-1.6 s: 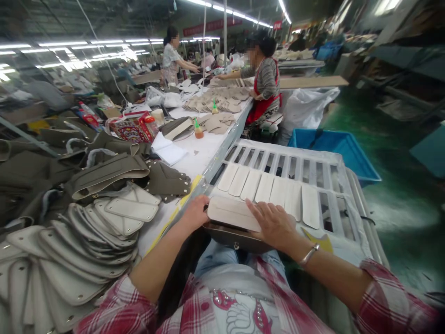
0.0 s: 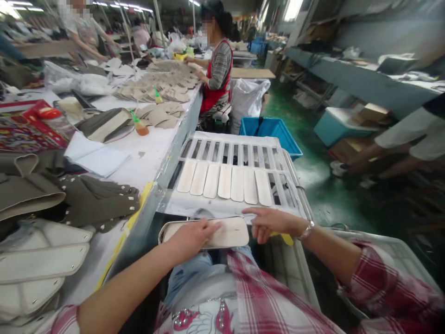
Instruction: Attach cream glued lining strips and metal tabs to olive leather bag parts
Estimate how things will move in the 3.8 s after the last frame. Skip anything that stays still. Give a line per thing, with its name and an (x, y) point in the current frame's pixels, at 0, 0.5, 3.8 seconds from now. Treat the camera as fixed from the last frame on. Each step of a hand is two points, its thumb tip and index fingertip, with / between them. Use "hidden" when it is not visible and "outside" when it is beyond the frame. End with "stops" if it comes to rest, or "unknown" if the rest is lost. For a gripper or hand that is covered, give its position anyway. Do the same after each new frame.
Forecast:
left hand: (204, 238)/(219, 224) (215, 252)/(231, 240) (163, 234)/(159, 246)
right hand: (247, 220)/(241, 211) (245, 227)/(235, 221) (250, 210)/(247, 222)

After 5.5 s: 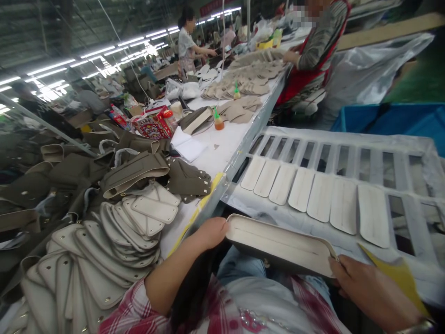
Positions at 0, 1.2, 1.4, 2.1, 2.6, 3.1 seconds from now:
olive leather bag part with cream lining strip: (280, 247) (278, 245) (282, 243) (271, 243) stops
left hand: (229, 223)/(224, 233) (233, 221)/(222, 230) (237, 222)/(225, 231) (308, 289)/(316, 265) (307, 285)/(311, 264) (310, 285)/(313, 263)
right hand: (347, 274)/(331, 271) (343, 269)/(337, 274) (329, 257)/(338, 277) (336, 259)/(339, 277) (332, 250)/(336, 272) (321, 251)/(335, 261)

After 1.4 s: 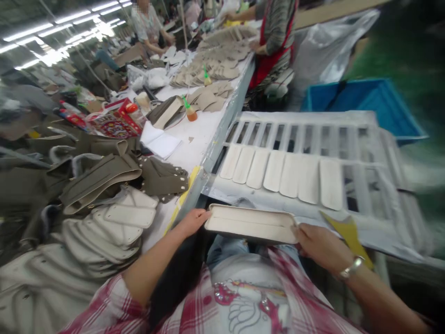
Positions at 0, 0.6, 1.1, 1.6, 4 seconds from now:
olive leather bag part with cream lining strip: (252, 225) (243, 226) (242, 226) (242, 227) (251, 231)
left hand: (210, 214)/(201, 224) (274, 260)/(279, 238) (273, 257)/(276, 238) (275, 256)/(278, 237) (264, 226)/(275, 224)
right hand: (290, 228)/(297, 244) (295, 229)/(298, 244) (291, 223)/(295, 240) (283, 225)/(295, 231) (286, 226)/(281, 227)

